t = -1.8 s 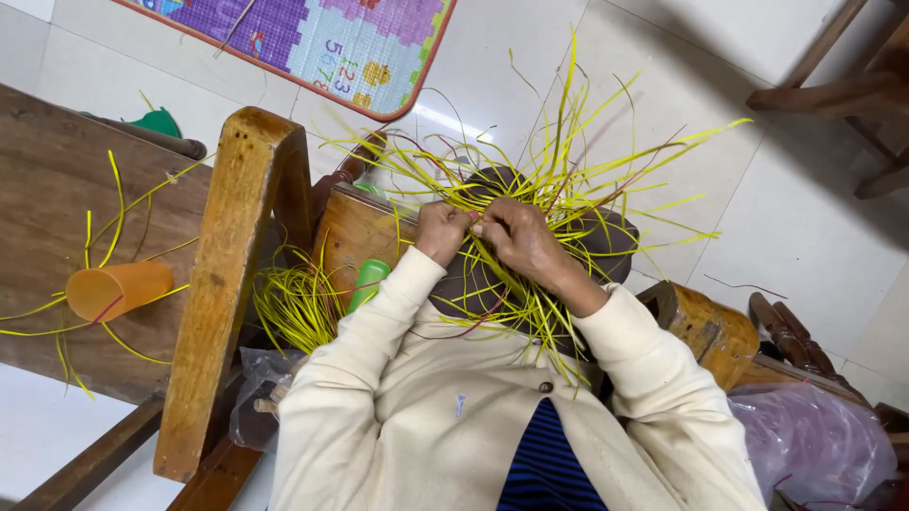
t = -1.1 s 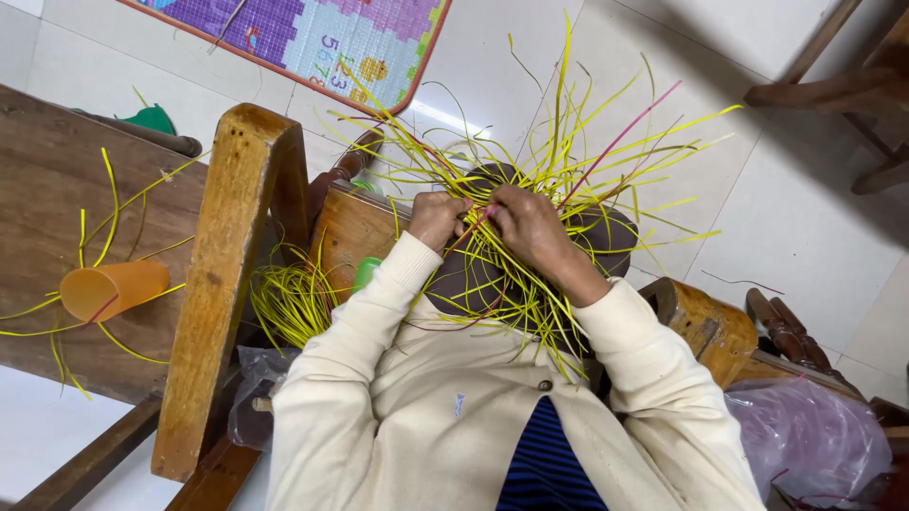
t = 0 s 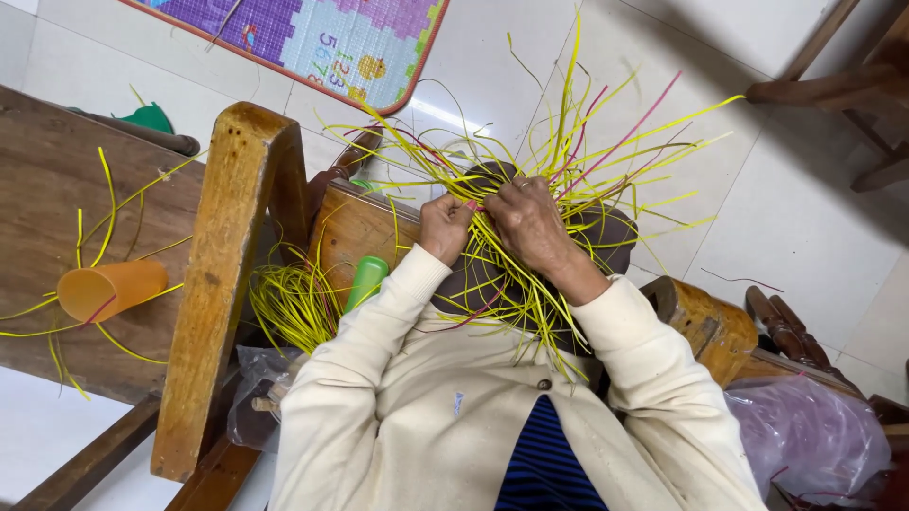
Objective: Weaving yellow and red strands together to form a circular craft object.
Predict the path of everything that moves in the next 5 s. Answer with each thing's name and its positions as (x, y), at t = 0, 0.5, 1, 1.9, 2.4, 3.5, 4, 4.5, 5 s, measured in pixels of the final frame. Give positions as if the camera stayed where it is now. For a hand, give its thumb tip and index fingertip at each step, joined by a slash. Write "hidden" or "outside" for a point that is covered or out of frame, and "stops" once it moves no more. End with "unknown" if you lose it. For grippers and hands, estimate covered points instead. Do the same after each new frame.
left hand: (468, 206)/(473, 213) (462, 196)/(465, 191) (461, 203)/(471, 200) (470, 207)/(475, 202) (476, 205)/(478, 203) (471, 221)/(477, 220) (473, 223)/(474, 224) (477, 217)/(480, 218) (474, 215)/(479, 216)
right hand: (493, 204)/(487, 209) (491, 207)/(491, 222) (493, 214)/(494, 220) (493, 216)/(495, 223) (494, 216)/(493, 224) (488, 217)/(492, 217) (488, 216)/(487, 220) (486, 216)/(471, 201) (487, 228)/(487, 230)

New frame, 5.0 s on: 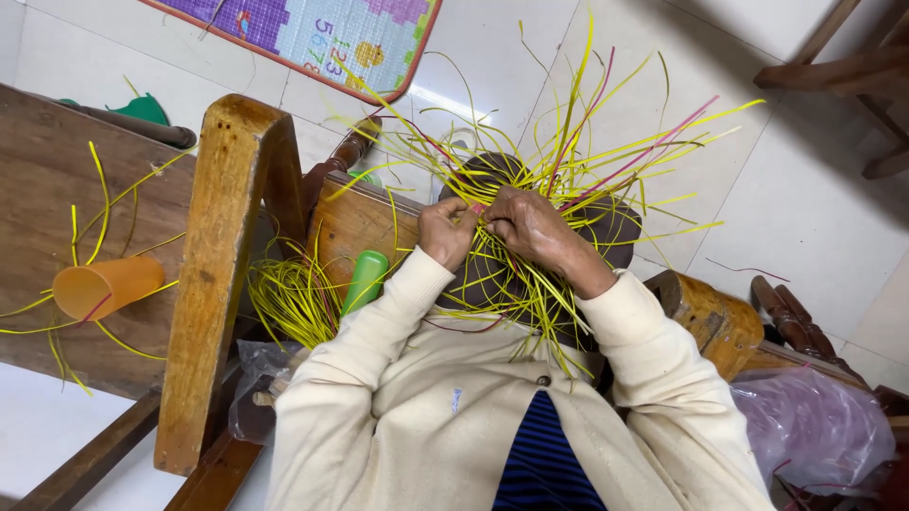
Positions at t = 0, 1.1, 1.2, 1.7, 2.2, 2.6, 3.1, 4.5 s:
left hand: (474, 209)/(478, 210) (472, 212)/(475, 213) (472, 210)/(475, 207) (453, 190)/(452, 190) (459, 210)/(462, 207) (469, 218)/(475, 219) (468, 215)/(474, 215) (471, 220)/(479, 222)
right hand: (487, 224)/(486, 226) (485, 203)/(478, 202) (483, 212)/(483, 214) (483, 216)/(485, 215) (480, 212)/(476, 209) (487, 216)/(483, 209) (489, 211)/(486, 210) (482, 220)/(475, 217)

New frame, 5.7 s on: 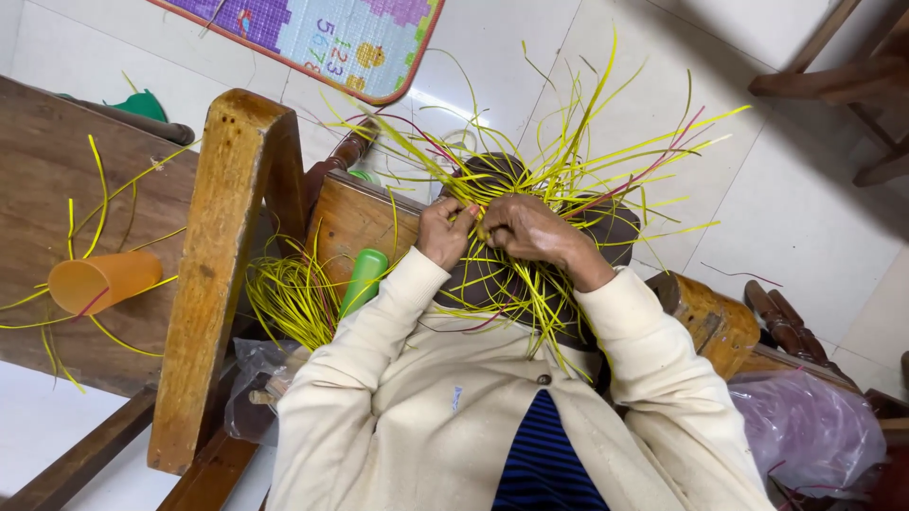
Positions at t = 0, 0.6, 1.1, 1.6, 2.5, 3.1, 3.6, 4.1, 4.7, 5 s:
yellow and red woven piece with loose strands: (511, 207) (513, 208) (513, 206) (514, 207) (522, 212) (558, 245) (612, 291) stops
left hand: (474, 211)/(477, 217) (467, 200)/(469, 208) (466, 203)/(472, 207) (469, 213)/(474, 215) (480, 219)/(482, 219) (503, 217)/(507, 205) (517, 228)/(522, 214) stops
right hand: (488, 232)/(481, 237) (496, 250)/(497, 256) (493, 246)/(497, 252) (493, 247)/(498, 254) (494, 252)/(505, 257) (558, 270)/(555, 272) (827, 484)/(819, 475) outside outside outside

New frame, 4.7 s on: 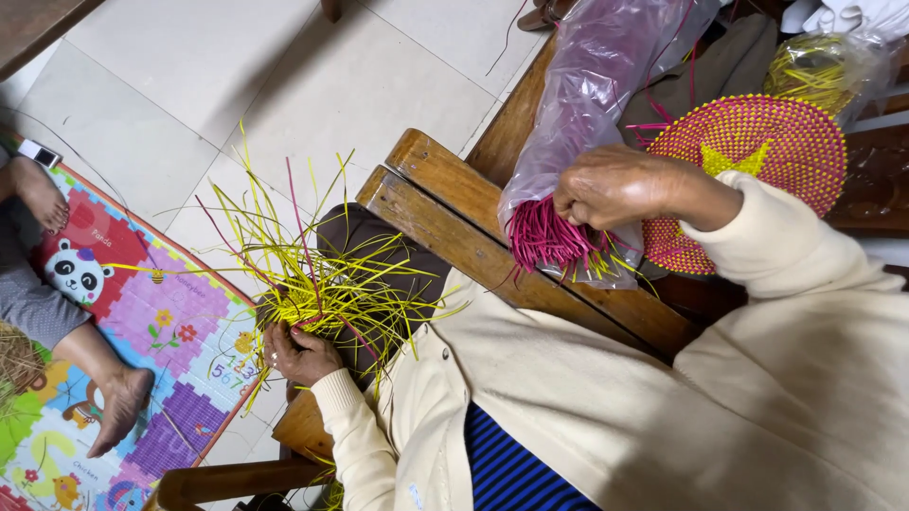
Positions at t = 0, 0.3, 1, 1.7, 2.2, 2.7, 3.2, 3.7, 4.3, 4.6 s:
single red strand: hidden hidden hidden hidden hidden (545, 190) (531, 183) (256, 410) (227, 404) (215, 401)
left hand: (291, 329)/(281, 321) (290, 329)/(281, 321) (290, 330)/(280, 321) (289, 330)/(280, 322) (290, 331)/(280, 323) (288, 331)/(278, 323) (289, 332)/(277, 324) (232, 410)/(262, 379) (271, 420)/(274, 411) (233, 451)/(246, 440)
right hand: (573, 222)/(593, 220) (559, 213)/(580, 216) (563, 198)/(569, 209) (570, 212)/(567, 208) (576, 222)/(561, 222) (557, 199)/(560, 200) (540, 193)/(543, 195) (220, 416)/(219, 419) (252, 415)/(248, 415) (165, 315)/(165, 323)

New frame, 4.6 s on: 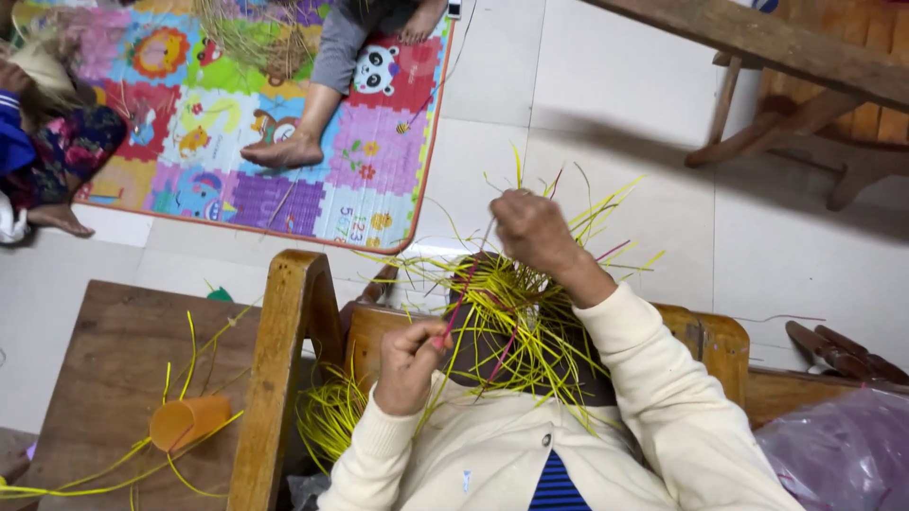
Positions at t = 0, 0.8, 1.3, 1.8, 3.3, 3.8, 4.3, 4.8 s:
single red strand: (463, 295) (472, 189) (505, 195) (481, 261) (488, 204) (461, 187) (468, 248) (527, 252)
left hand: (440, 339)/(454, 344) (393, 309)/(396, 307) (454, 301)/(462, 303) (390, 352)/(407, 340) (387, 244)/(403, 246) (470, 253)/(474, 246) (472, 264)/(472, 245) (461, 287)/(471, 284)
right hand: (506, 217)/(500, 220) (597, 144)/(609, 133) (469, 300)/(451, 283) (614, 164)/(601, 160) (534, 204)/(517, 197) (480, 242)/(475, 235) (484, 258)/(474, 263) (476, 270)/(469, 269)

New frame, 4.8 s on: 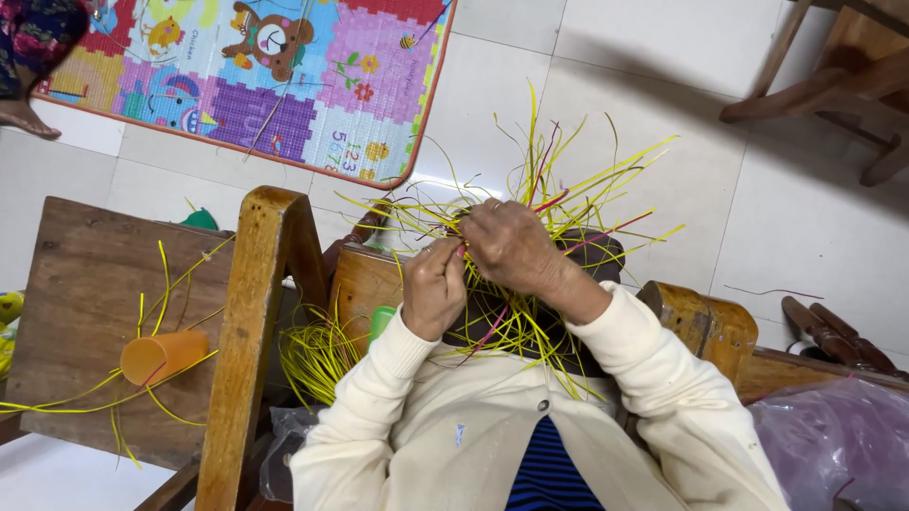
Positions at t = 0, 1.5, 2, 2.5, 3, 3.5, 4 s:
single red strand: (533, 216) (542, 213) (548, 208) (546, 203) (553, 266) (565, 263) (561, 262)
left hand: (454, 249)/(466, 246) (473, 250)/(468, 249) (465, 249)/(465, 255) (467, 247)/(465, 261) (460, 248)/(463, 259) stops
right hand: (473, 230)/(465, 229) (481, 250)/(479, 260) (479, 244)/(473, 251) (470, 253)/(475, 242) (473, 273)/(476, 278) (462, 263)/(466, 254) (463, 264)/(450, 260)

